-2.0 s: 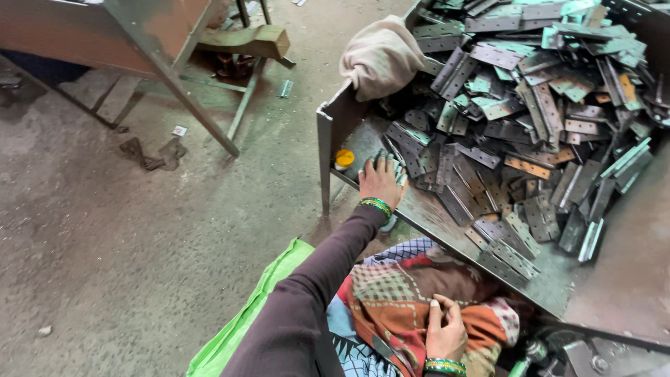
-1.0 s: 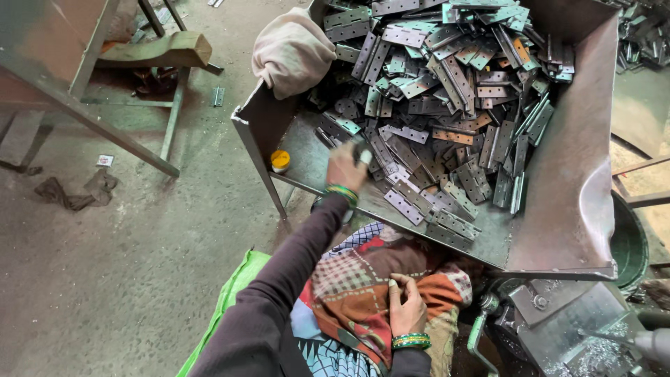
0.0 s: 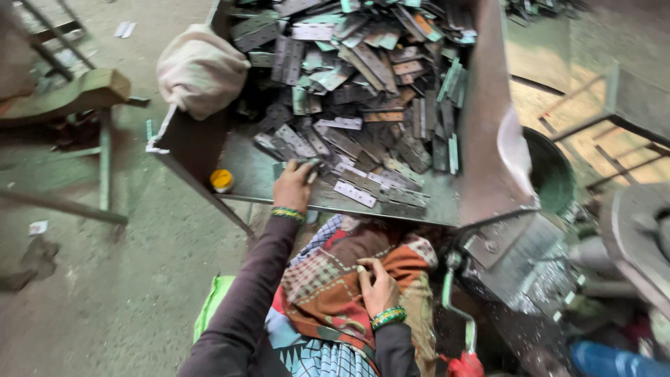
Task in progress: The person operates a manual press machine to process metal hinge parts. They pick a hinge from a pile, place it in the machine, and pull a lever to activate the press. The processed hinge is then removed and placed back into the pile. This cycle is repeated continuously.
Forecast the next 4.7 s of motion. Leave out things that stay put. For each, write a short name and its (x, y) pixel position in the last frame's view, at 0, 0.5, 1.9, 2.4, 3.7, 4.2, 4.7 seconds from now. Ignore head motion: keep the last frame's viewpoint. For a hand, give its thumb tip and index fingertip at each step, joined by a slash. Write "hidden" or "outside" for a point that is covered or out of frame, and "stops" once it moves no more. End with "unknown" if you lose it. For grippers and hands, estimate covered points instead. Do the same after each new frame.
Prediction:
metal crank lever with red grip: (467, 319) (467, 319) (484, 345) (477, 344) (477, 340) (479, 338) (484, 341)
steel butt hinge: (312, 168) (461, 233) (524, 267) (522, 265) (534, 246) stops
left hand: (310, 178)/(311, 163) (441, 252)/(470, 233) (501, 287)/(514, 268) (505, 281)/(514, 267) (519, 264)/(524, 251) (516, 265)/(525, 253) (513, 263)/(524, 251)
right hand: (360, 266)/(361, 261) (361, 285)/(363, 276) (471, 358)/(493, 372) (465, 358)/(478, 370) (466, 353)/(473, 366) (467, 355)/(483, 369) (474, 355)/(491, 368)

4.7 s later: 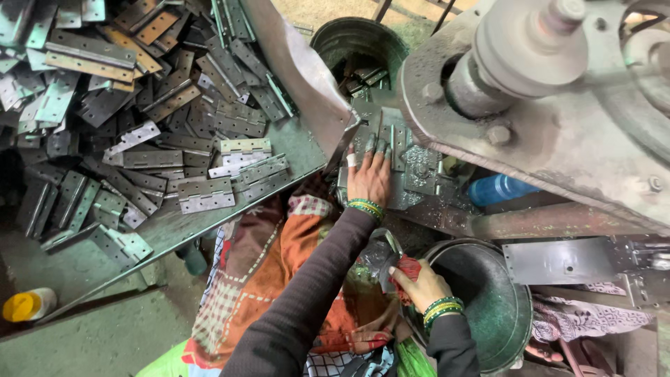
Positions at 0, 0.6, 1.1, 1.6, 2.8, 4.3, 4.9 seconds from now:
steel butt hinge: (390, 145) (391, 140) (391, 132) (391, 131) (398, 203) (388, 175) (386, 170)
left hand: (382, 172)/(385, 155) (384, 166)/(385, 150) (385, 161)/(385, 147) (388, 161)/(387, 144) (379, 216)/(386, 206) (383, 203)/(381, 185) (380, 195)/(382, 180)
right hand: (394, 272)/(414, 268) (394, 275)/(415, 273) (388, 274)/(397, 277) (381, 274)/(393, 268) (391, 276)/(408, 272) stops

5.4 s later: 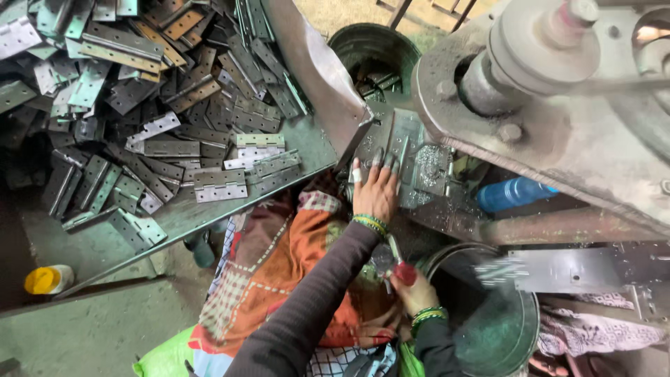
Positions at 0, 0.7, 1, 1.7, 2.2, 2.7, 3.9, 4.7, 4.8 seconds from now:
metal crank lever with red grip: (397, 256) (402, 253) (394, 256) (394, 256) (397, 254) (389, 244) stops
steel butt hinge: (399, 160) (401, 148) (403, 146) (400, 131) hidden hidden hidden hidden hidden
left hand: (391, 188)/(392, 174) (394, 175)/(393, 162) (396, 175)/(395, 162) (395, 172)/(395, 157) (395, 181)/(394, 162) (253, 179)/(237, 157) (218, 192)/(227, 174) (224, 199)/(227, 182) (224, 193)/(227, 181)
right hand: (391, 274)/(402, 266) (398, 271)/(416, 273) (386, 272)/(404, 267) (385, 274)/(400, 268) (392, 274)/(402, 276) (389, 277)/(407, 279) (388, 275)/(405, 273) stops

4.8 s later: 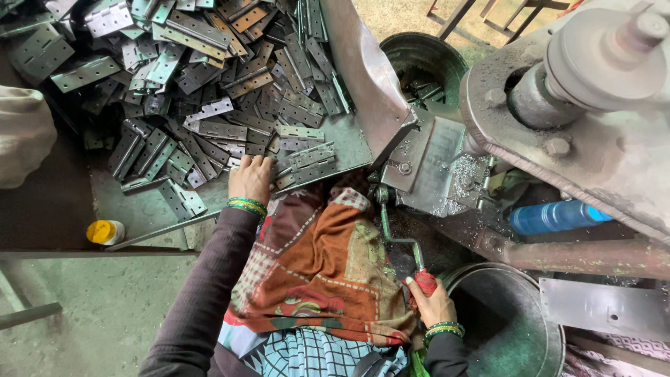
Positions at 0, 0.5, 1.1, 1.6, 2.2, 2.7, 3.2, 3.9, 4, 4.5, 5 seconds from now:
metal crank lever with red grip: (416, 250) (416, 250) (416, 251) (417, 258) (427, 259) (419, 263) (424, 259) (418, 262) (418, 262) (422, 261) (423, 260)
shiny steel butt hinge: (251, 167) (251, 167) (271, 173) (428, 181) (432, 179) stops
left hand: (265, 176)/(269, 165) (261, 178)/(262, 164) (272, 173)/(277, 170) (415, 205)/(430, 194) (436, 208)/(427, 176) (429, 203)/(430, 180) (423, 203)/(427, 183) stops
right hand: (409, 279)/(427, 280) (409, 279)/(427, 281) (408, 280)/(425, 279) (410, 281)/(426, 278) (423, 280)/(440, 278) (411, 279)/(430, 276) (414, 280)/(422, 291) (409, 279)/(422, 276) (407, 281)/(422, 277) (412, 280)/(419, 291) (415, 278)/(418, 289)

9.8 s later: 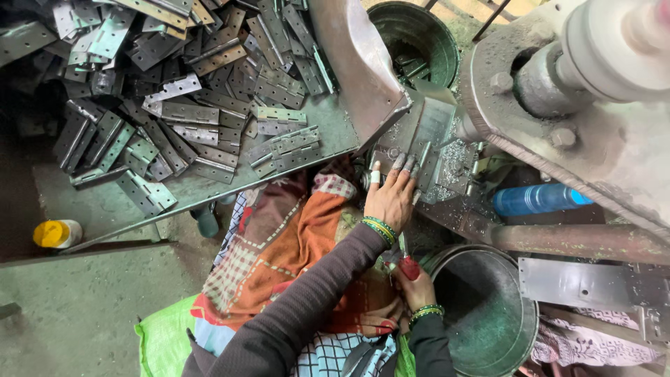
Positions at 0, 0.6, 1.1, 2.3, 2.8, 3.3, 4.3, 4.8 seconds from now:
right hand: (394, 269)/(398, 271) (393, 266)/(398, 266) (406, 268)/(412, 273) (402, 267)/(406, 280) (396, 270)/(400, 270) (398, 268)/(404, 266) (393, 268)/(395, 269) (394, 266)/(400, 263)

